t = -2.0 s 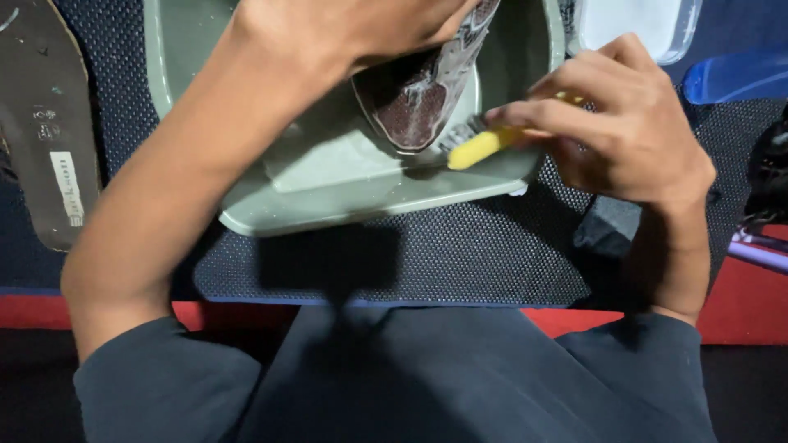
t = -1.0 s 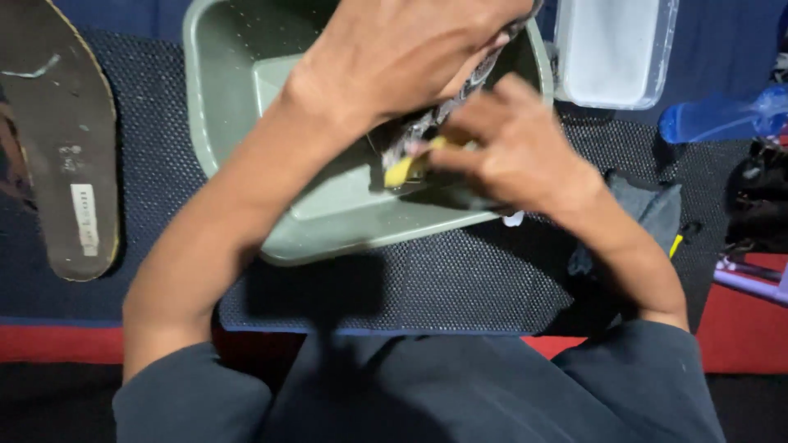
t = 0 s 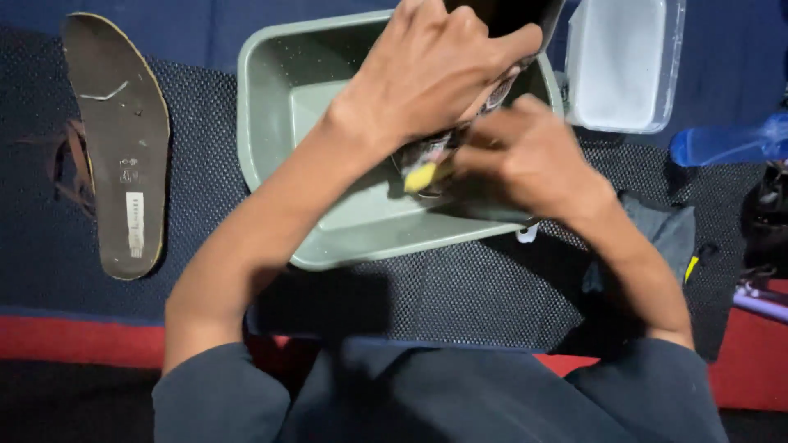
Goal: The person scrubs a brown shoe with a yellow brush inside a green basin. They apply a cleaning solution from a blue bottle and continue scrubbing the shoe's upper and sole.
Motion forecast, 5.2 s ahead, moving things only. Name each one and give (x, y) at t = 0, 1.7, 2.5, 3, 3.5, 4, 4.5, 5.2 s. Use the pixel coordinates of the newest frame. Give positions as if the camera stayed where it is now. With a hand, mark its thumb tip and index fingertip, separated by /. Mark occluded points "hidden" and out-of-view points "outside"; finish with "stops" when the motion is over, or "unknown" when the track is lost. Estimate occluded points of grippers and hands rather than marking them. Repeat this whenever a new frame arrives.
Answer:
brown shoe: (486, 92) (449, 119) (438, 141) (439, 141) (434, 143) (415, 129) (398, 135) (401, 139)
yellow brush: (446, 165) (641, 175) (570, 248) (590, 216) (581, 197) (572, 210) (567, 187) (572, 189)
left hand: (496, 57)/(501, 48) (418, 17)/(343, 70) (415, 116)/(368, 53) (407, 104)/(368, 62) (394, 118)/(368, 89) (375, 139)/(337, 114) (369, 141)/(331, 119) (374, 142)/(338, 112)
right hand: (452, 171)/(462, 160) (620, 203)/(625, 153) (610, 304)/(548, 254) (589, 233)/(569, 217) (609, 221)/(594, 223) (567, 221)/(548, 224) (584, 171)/(582, 181) (597, 177)/(579, 181)

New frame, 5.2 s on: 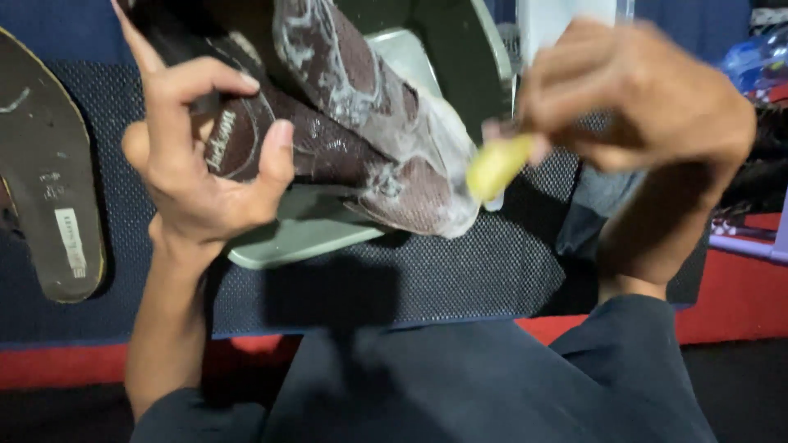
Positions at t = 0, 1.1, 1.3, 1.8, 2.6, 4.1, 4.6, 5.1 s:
brown shoe: (320, 117) (362, 103) (385, 136) (336, 143) (305, 140) (360, 125) (380, 125) (375, 132)
yellow brush: (520, 150) (546, 76) (557, 72) (454, 117) (384, 117) hidden (638, 49) (655, 28)
left hand: (287, 124)/(242, 94) (365, 78)/(327, 58) (391, 112)/(372, 91) (314, 136)/(292, 71) (305, 151)/(294, 64) (339, 109)/(337, 83) (404, 177)/(394, 141) (359, 176)/(321, 152)
right hand: (544, 134)/(525, 141) (535, 90)/(512, 72) (542, 95)/(518, 66) (480, 121)/(457, 113) (361, 117)/(417, 132) unknown

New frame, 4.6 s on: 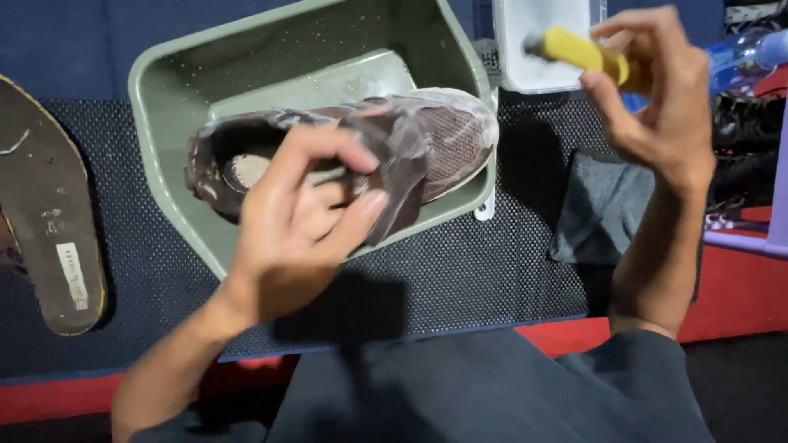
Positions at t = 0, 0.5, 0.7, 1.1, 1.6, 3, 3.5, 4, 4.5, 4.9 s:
brown shoe: (351, 154) (352, 157) (345, 162) (335, 164) (328, 166) (350, 158) stops
yellow brush: (603, 62) (624, 39) (620, 33) (492, 132) (419, 136) (569, 113) (559, 130) (541, 132) (564, 118) (566, 119)
left hand: (378, 201)/(365, 168) (339, 199)/(301, 180) (340, 202)/(307, 141) (345, 210)/(305, 144) (322, 195)/(305, 128) (330, 196)/(305, 128) stops
right hand: (585, 68)/(598, 34) (604, 50)/(610, 23) (615, 48)/(620, 16) (535, 153)/(506, 130) (414, 129)/(432, 145) (562, 136)/(587, 91) (539, 152)/(577, 108) (531, 147)/(551, 119) (547, 138)/(562, 112) (516, 143)/(566, 104)

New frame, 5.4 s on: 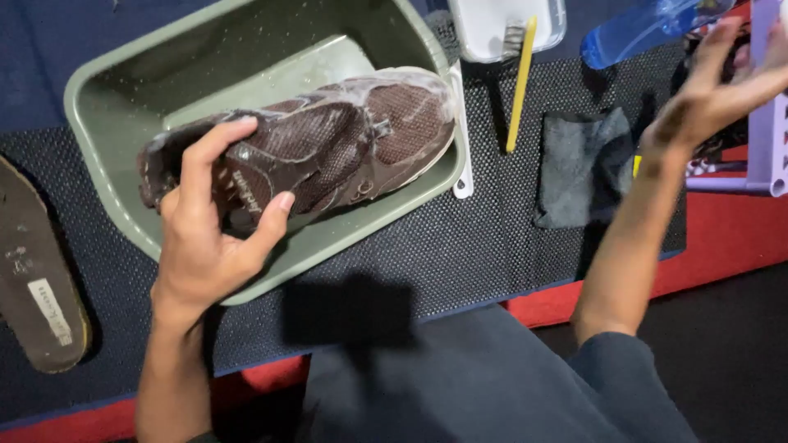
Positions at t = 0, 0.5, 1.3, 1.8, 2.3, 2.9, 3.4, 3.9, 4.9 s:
brown shoe: (300, 150) (284, 167) (280, 173) (301, 166) (306, 158) (298, 154) (288, 165) (279, 172) (280, 165)
yellow brush: (521, 86) (521, 86) (521, 86) (521, 86) (521, 86) (545, 54) (553, 25) (353, 139) (353, 144)
blue spray bottle: (650, 27) (625, 91) (492, 181) (690, 13) (623, 3) stops
left hand: (283, 197)/(242, 127) (280, 199)/(238, 131) (282, 203)/(242, 142) (289, 204)/(250, 141) (293, 197)/(253, 135) (288, 198)/(249, 133) (283, 199)/(244, 135) (275, 213)/(254, 151) (268, 207)/(261, 166)
right hand: (729, 25)/(784, 24) (613, 89)/(600, 84) (471, 202)/(435, 156) outside unknown

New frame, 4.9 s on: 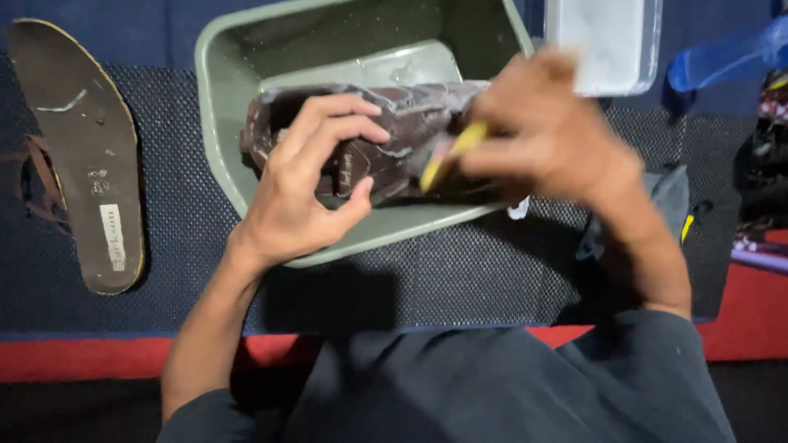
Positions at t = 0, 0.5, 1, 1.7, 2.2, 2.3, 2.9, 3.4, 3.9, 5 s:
brown shoe: (392, 141) (394, 139) (387, 145) (382, 154) (381, 145) (385, 155) (376, 144) (375, 141) (382, 141) (391, 133)
yellow brush: (470, 135) (504, 93) (454, 95) (421, 135) (395, 111) (413, 71) (408, 140) (438, 117) (456, 120) (476, 112)
left hand: (367, 178)/(379, 138) (369, 177)/(378, 132) (363, 182)/(382, 116) (354, 188)/(375, 103) (358, 194)/(371, 96) (359, 189)/(364, 92) (357, 179)/(368, 86) (357, 179)/(369, 93) (360, 176)/(371, 96) (364, 167)/(365, 90)
right hand: (457, 148)/(459, 163) (455, 136)/(485, 113) (440, 100)/(427, 120) (435, 127)/(438, 99) (404, 120)/(407, 137) (423, 97)/(414, 114) (421, 167)/(425, 152) (442, 132)/(433, 135) (436, 137)/(443, 145) (460, 112)/(455, 129)

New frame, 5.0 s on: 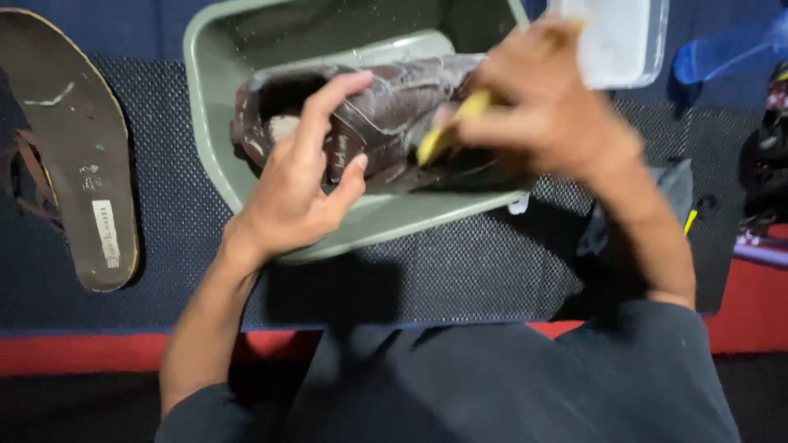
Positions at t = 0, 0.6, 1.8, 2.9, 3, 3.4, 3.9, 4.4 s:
yellow brush: (477, 105) (444, 117) (676, 53) (565, 102) (487, 142) (493, 84) (448, 120) (426, 131)
left hand: (361, 161)/(361, 81) (357, 163)/(363, 84) (363, 152)/(355, 69) (366, 179)/(363, 94) (360, 178)/(363, 96) (362, 176)/(364, 90) (371, 163)/(359, 86) (367, 165)/(354, 88)
right hand: (461, 104)/(455, 121) (426, 110)/(475, 84) (666, 51)/(686, 50) (558, 105)/(555, 111) (476, 126)/(477, 146) (471, 106)/(460, 110) (445, 107)/(436, 120) (418, 125)/(423, 134)

